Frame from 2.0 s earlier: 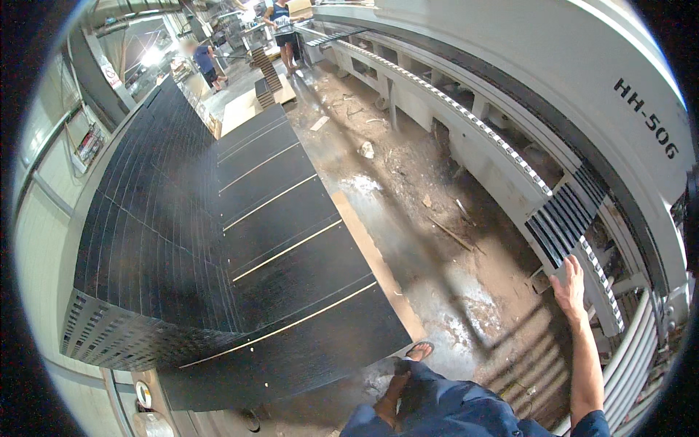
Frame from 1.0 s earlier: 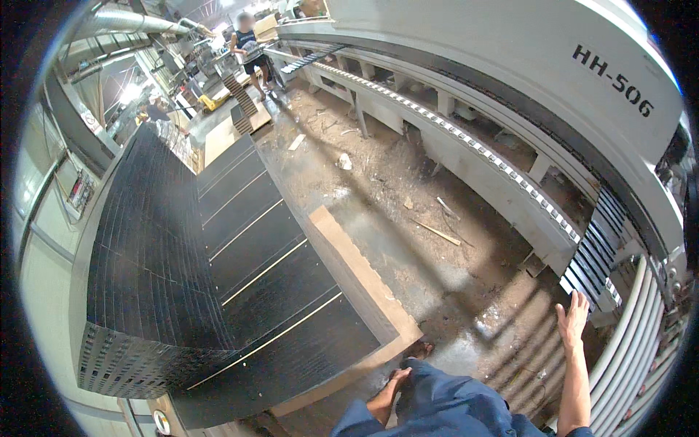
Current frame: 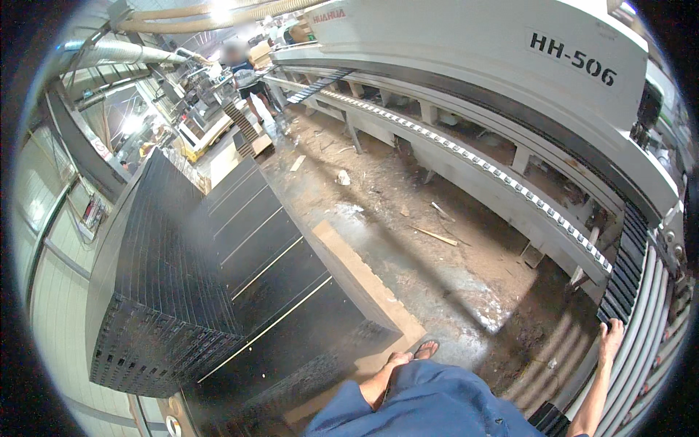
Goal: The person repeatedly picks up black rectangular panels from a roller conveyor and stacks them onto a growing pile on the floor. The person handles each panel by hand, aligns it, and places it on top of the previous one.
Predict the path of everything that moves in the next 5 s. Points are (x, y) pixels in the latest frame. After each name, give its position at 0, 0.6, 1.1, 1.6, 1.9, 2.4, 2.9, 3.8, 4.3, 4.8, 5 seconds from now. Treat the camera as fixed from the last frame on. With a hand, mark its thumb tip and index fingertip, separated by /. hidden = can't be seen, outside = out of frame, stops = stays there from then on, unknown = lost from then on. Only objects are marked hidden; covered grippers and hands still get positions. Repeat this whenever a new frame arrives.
black grooved rectangular panel: (627, 264) (646, 292) (641, 311) (593, 340) (613, 347) (606, 385) hidden outside (563, 428) (549, 403) (542, 405)
left hand: (415, 355)/(408, 360) (410, 359)/(405, 365) (441, 347)/(440, 352) (531, 360)/(536, 359) (539, 365)/(547, 356) (525, 393)/(556, 402) (521, 422)/(552, 412) (539, 412)/(538, 407) (530, 365)/(533, 366) (513, 286)/(514, 292) (510, 286)/(510, 285)
right hand: (605, 327)/(612, 321) (623, 351)/(629, 346) (594, 356)/(600, 355) (518, 372)/(525, 373) (578, 356)/(589, 360) (592, 382)/(593, 379) outside outside outside outside outside

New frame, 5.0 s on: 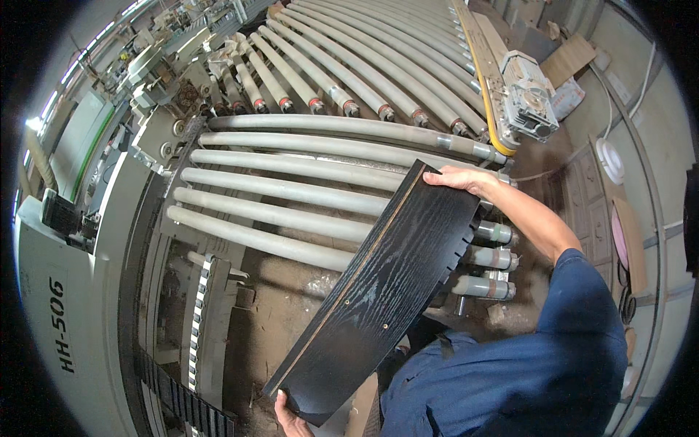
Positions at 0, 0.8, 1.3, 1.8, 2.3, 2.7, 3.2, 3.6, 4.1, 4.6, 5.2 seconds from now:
black grooved rectangular panel: (377, 290) (441, 230) (415, 245) (410, 245) (396, 250) (399, 350) outside outside outside outside outside
black grooved rectangular panel: hidden (494, 181) (416, 209) (389, 221) (363, 252) outside hidden hidden hidden hidden hidden
left hand: (285, 394)/(284, 384) (281, 306)/(258, 274) (304, 296)/(268, 259) (311, 299)/(273, 263) (328, 308)/(273, 275) outside unknown
right hand: (426, 181)/(429, 195) (544, 203)/(535, 166) (564, 178)/(547, 172) (571, 177)/(551, 171) (551, 148)/(544, 150) (459, 129)/(442, 128) (174, 358)/(199, 333) outside unknown

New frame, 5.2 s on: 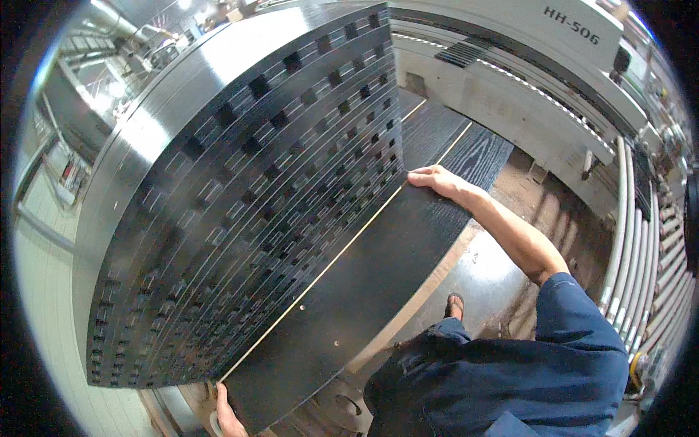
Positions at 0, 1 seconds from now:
black grooved rectangular panel: (349, 297) (338, 310)
left hand: (220, 388)/(220, 385) (210, 422)/(199, 407)

